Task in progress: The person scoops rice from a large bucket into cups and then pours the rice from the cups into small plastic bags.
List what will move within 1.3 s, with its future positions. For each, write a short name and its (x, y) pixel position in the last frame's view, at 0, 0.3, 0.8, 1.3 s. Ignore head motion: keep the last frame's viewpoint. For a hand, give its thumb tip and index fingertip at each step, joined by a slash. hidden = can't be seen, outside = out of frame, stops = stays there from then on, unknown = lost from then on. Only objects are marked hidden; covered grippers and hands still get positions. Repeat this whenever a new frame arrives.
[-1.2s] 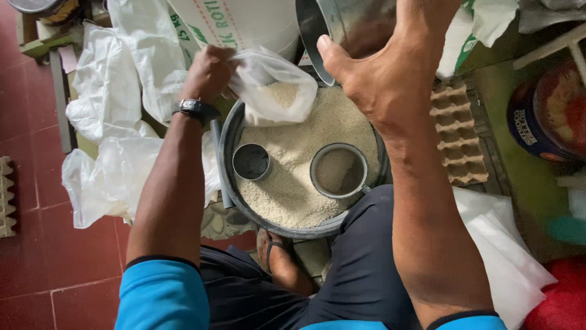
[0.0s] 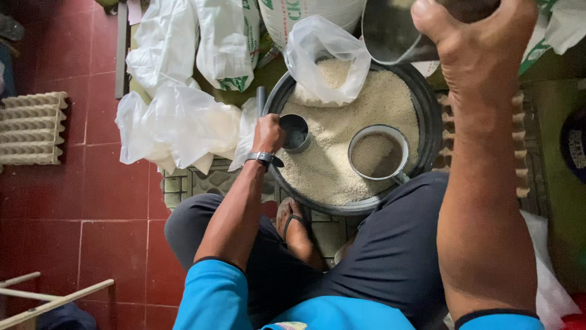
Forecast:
small dark metal cup: (293, 133) (302, 127) (224, 107) (236, 116)
large metal measuring can: (434, 22) (432, 29) (409, 27) (412, 33)
left hand: (282, 129)/(279, 131) (281, 120)/(278, 123) (229, 126)/(228, 126) (245, 135)/(237, 134)

